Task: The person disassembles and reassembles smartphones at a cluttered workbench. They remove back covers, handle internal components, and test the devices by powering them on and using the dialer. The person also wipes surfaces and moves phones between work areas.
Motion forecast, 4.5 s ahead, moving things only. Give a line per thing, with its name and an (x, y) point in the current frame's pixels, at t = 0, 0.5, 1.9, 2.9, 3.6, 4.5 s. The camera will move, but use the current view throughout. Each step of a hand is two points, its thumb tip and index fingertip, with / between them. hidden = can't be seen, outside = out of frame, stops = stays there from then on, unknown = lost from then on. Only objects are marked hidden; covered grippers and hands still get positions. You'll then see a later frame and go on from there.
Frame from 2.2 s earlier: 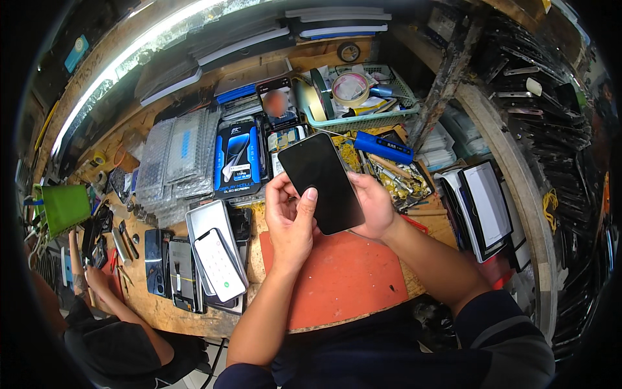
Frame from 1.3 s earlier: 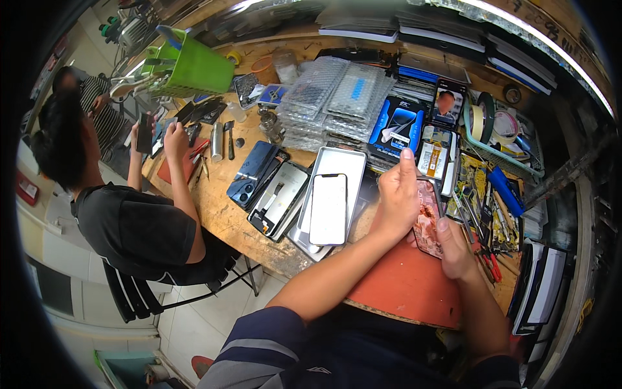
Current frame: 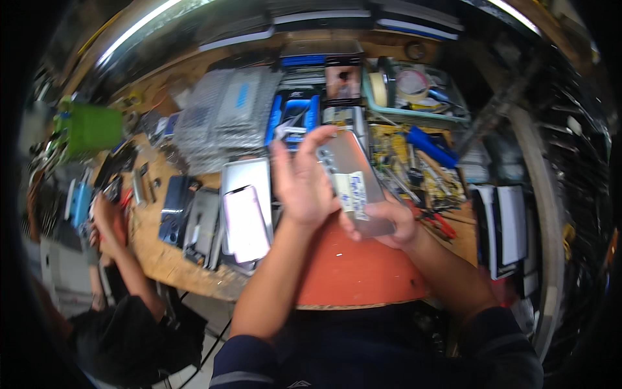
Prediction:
smartphone: (354, 183) (365, 181) (359, 179) (331, 187) stops
left hand: (275, 146)/(332, 130) (325, 147)/(339, 126) (337, 146)/(335, 133) (269, 138)/(337, 126) stops
right hand: (367, 210)/(338, 191) (401, 174)/(344, 177) (392, 165)/(344, 176) (357, 226)/(337, 181) (347, 228)/(332, 181) (348, 230)/(333, 181)

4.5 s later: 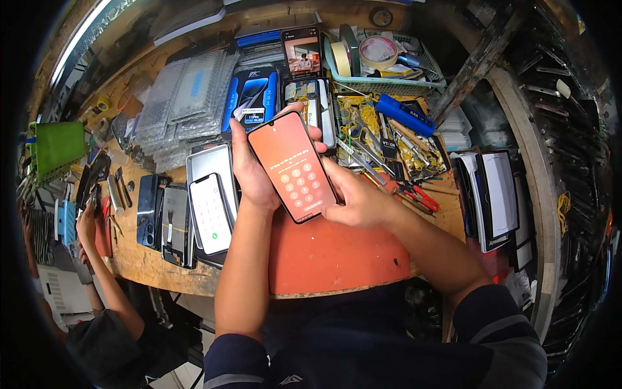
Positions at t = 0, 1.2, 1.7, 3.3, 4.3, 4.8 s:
smartphone: (293, 167) (292, 167) (295, 170) (309, 187) (310, 186) (308, 181)
left hand: (223, 122)/(298, 105) (224, 121)/(297, 102) (242, 123)/(293, 105) (256, 140)/(319, 141) (259, 137)/(314, 131) (256, 132)/(312, 125)
right hand: (319, 212)/(297, 160) (314, 216)/(296, 157) (325, 169)/(290, 166) (338, 159)/(288, 183) (343, 149)/(287, 177) (338, 146)/(296, 159)

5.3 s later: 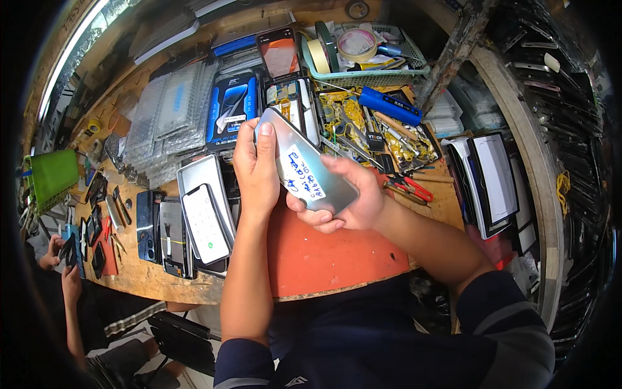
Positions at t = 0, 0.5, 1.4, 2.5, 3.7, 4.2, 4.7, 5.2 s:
smartphone: (307, 163) (302, 172) (320, 249) (326, 255) (323, 255) (325, 259) stops
phone back cover with handwritten label: (307, 163) (302, 172) (321, 250) (327, 255) (324, 255) (325, 260) (284, 272) (268, 272)
flat metal pry tool: hidden hidden (361, 171) (389, 219) (383, 201) (392, 230) (393, 219) (393, 222)
left hand: (263, 126)/(274, 128) (245, 127)/(264, 146) (313, 231)/(302, 236) (314, 232)/(304, 236) (309, 230)/(303, 237) (349, 286)/(334, 243) (299, 304)/(276, 234) (263, 316)/(258, 233)
right hand: (325, 151)/(294, 178) (321, 163)/(284, 181) (379, 180)/(379, 179) (358, 229)/(360, 227) (363, 234)/(368, 229) (363, 244)/(365, 243) (364, 240)/(366, 239) (364, 239)/(368, 239)

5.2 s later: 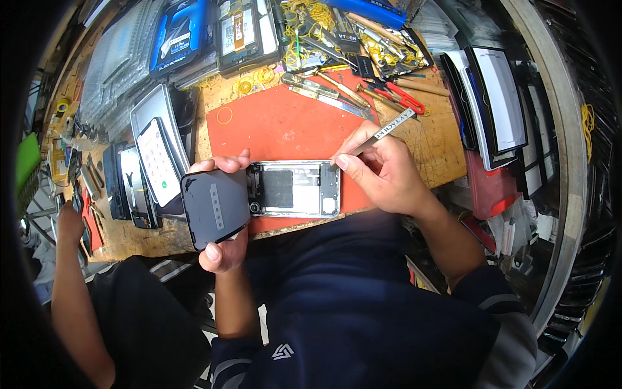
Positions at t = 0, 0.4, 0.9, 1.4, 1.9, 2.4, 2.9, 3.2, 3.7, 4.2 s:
smartphone: (290, 189) (290, 189) (290, 189) (290, 189) (280, 204) (283, 208) (293, 217) (290, 211) (295, 205) (279, 195)
phone back cover with handwritten label: (216, 206) (211, 206) (206, 202) (211, 200) (227, 180) (228, 176) (259, 196) (261, 184) (259, 189) (199, 171)
flat metal pry tool: (375, 138) (378, 139) (380, 140) (381, 144) (359, 217) (322, 193) (303, 191) (306, 178) (326, 174) (322, 167)
left hand: (213, 263)/(204, 160) (201, 267)/(201, 161) (180, 256)/(192, 157) (175, 249)/(206, 154) (181, 196)/(253, 142) (175, 188)/(247, 139) (277, 217)/(251, 159) (243, 199)/(242, 167) (231, 196)/(239, 169) (218, 183)/(216, 174)
right hand: (339, 160)/(345, 160) (346, 161)/(347, 156) (345, 158)/(348, 155) (342, 162)/(346, 163) (331, 211)/(320, 207) (292, 197)/(282, 189) (286, 204)/(273, 194) (278, 196)/(265, 186) (300, 182)/(278, 177) (299, 172)/(275, 169)

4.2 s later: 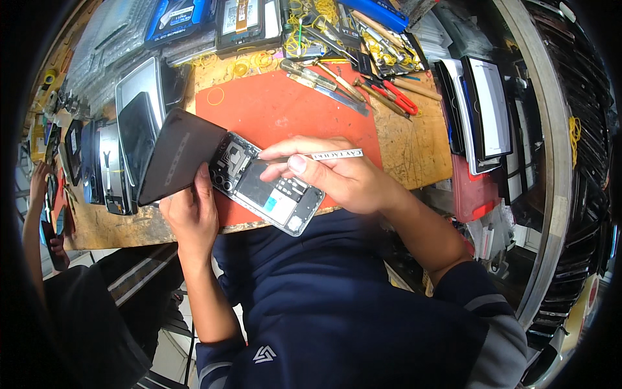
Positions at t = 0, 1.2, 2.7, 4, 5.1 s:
smartphone: (265, 185) (263, 183) (280, 170) stops
phone back cover with handwritten label: (182, 154) (163, 126) (108, 132) (152, 170) (95, 158)
flat metal pry tool: (316, 157) (364, 201) (353, 129) stops
left hand: (201, 168)/(199, 158) (189, 158)/(187, 153) (126, 160)/(130, 148) (115, 192)/(115, 185) (116, 195)/(103, 181)
right hand: (292, 160)/(264, 157) (347, 206)/(338, 193) (309, 209)/(304, 161) (333, 183)/(340, 186) (502, 175)/(510, 172)

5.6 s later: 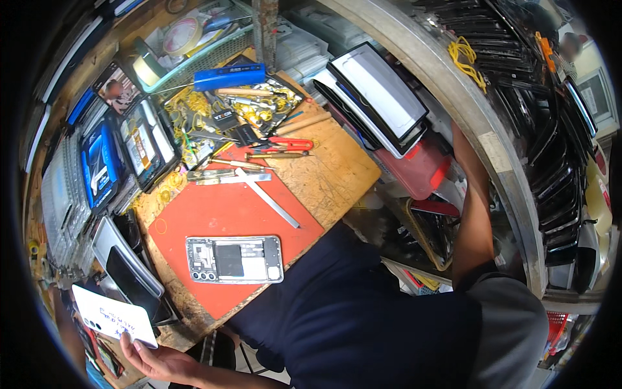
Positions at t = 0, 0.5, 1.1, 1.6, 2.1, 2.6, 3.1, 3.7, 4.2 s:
smartphone: (234, 260) (234, 260) (234, 260) (234, 260) (195, 241) (181, 127) (181, 136) (182, 131) (183, 129)
phone back cover with handwritten label: (114, 316) (111, 323) (156, 284) (158, 228) stops
white tray with black rim: hidden (204, 208) (162, 210) (146, 225) stops
left hand: (135, 347)/(123, 335) (136, 355)/(121, 346) (175, 322)/(151, 299) (171, 295)/(147, 283) (162, 290)/(152, 277) (163, 171)/(158, 154) (193, 178)/(160, 156) (227, 211)/(217, 188) (206, 197)/(193, 168)
right hand: (448, 116)/(458, 104) (288, 212)/(279, 211) (217, 193)/(204, 177) (245, 248)/(229, 218) (231, 267)/(181, 220) (201, 91)/(158, 126) (207, 103)/(161, 139) (208, 98)/(164, 125) (209, 93)/(162, 124)

